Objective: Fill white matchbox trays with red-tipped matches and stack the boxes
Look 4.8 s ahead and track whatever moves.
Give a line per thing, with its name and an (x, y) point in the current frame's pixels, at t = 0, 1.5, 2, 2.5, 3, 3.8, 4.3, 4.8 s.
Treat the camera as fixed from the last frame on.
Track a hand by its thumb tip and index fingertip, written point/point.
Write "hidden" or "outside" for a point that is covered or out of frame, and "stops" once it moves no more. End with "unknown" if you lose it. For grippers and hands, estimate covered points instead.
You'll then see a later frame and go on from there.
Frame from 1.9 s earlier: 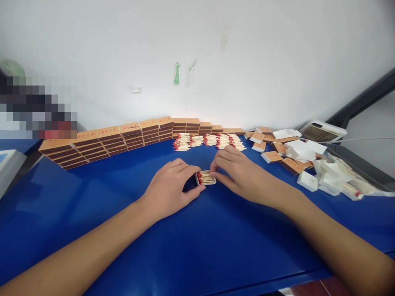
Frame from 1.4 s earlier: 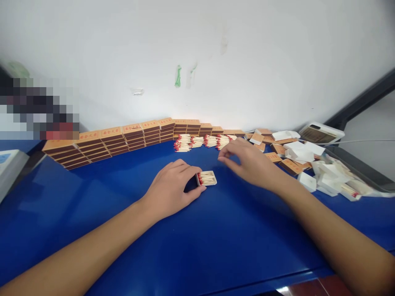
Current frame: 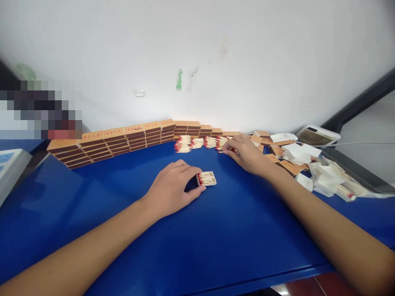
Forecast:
red-tipped match: (222, 151) (205, 175) (206, 174) hidden hidden hidden hidden hidden
right hand: (224, 150)/(225, 153) (209, 173)/(210, 178) (209, 170)/(210, 174) (228, 150)/(225, 152) (226, 150)/(226, 152) stops

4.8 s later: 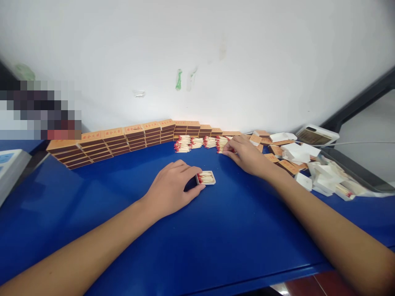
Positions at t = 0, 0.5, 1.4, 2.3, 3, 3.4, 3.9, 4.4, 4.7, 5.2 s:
red-tipped match: (223, 152) (213, 166) (206, 175) (206, 177) (205, 175) (205, 173) (205, 174) (205, 174) (205, 175) hidden
right hand: (224, 151)/(227, 155) (217, 164)/(219, 168) (208, 176)/(212, 178) (206, 177)/(211, 176) (209, 175)/(209, 177) (210, 173)/(210, 174) (209, 174)/(209, 175) (209, 174)/(210, 175) (207, 176)/(209, 177) (215, 161)/(219, 164)

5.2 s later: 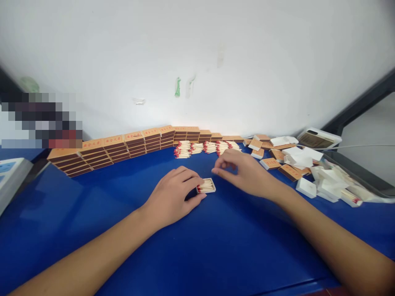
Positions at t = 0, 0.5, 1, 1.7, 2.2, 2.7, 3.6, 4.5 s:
white matchbox tray with matches: (206, 186) (205, 186) (205, 185) (200, 172) (200, 170) hidden hidden hidden
orange matchbox sleeve: (236, 138) (238, 137) (248, 129) (217, 163) (215, 163) (207, 183) (187, 138) (166, 127)
left hand: (203, 194)/(205, 185) (202, 193)/(203, 179) (202, 191)/(197, 183) (197, 181)/(193, 170) (199, 180)/(194, 168) (213, 202)/(202, 175) (189, 168)/(182, 164) (197, 184)/(194, 188)
right hand: (216, 167)/(219, 170) (237, 137)/(247, 142) (245, 125)/(255, 132) (216, 160)/(220, 167) (215, 157)/(215, 157) (210, 170)/(189, 173) (193, 146)/(189, 135) (171, 137)/(167, 124)

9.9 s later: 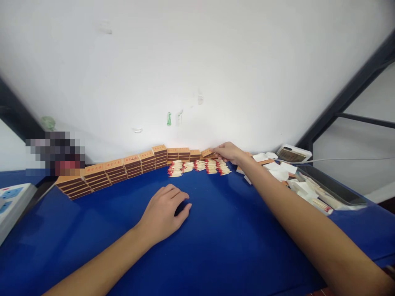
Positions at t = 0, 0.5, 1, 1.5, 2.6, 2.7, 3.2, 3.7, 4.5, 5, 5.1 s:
orange matchbox sleeve: (207, 152) (187, 198) (191, 208) hidden hidden hidden hidden hidden hidden hidden hidden
white matchbox tray: (260, 157) (260, 157) (261, 158) (224, 163) (195, 200) stops
left hand: (188, 204)/(189, 201) (195, 205)/(191, 187) (197, 215)/(199, 202) (187, 200)/(178, 198) (191, 206)/(191, 198) stops
right hand: (209, 151)/(216, 155) (189, 193)/(196, 198) (261, 158)/(261, 159) (229, 165)/(228, 167) (214, 172)/(207, 182) (218, 170)/(211, 181) (232, 172)/(230, 174) (232, 173)/(232, 175) (229, 176)/(229, 178) stops

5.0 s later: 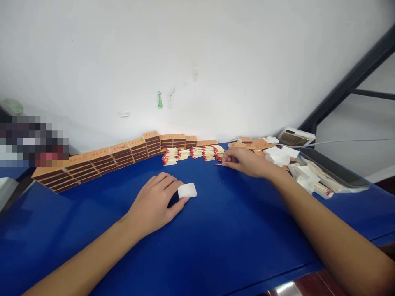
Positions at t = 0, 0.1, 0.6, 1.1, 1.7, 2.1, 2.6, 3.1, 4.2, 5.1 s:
red-tipped match: (220, 164) (221, 165) (220, 165) (220, 165) (192, 188) (191, 194) stops
red-tipped match: hidden hidden hidden hidden hidden hidden (225, 161) (226, 163) (222, 165) (196, 182)
right hand: (225, 163)/(226, 165) (224, 163)/(226, 165) (225, 164)/(227, 166) (223, 163)/(226, 166) (198, 184)/(199, 186) (194, 189)/(196, 191) (230, 160)/(230, 161) (230, 162)/(232, 164) (225, 163)/(226, 164) (200, 179)/(201, 182)

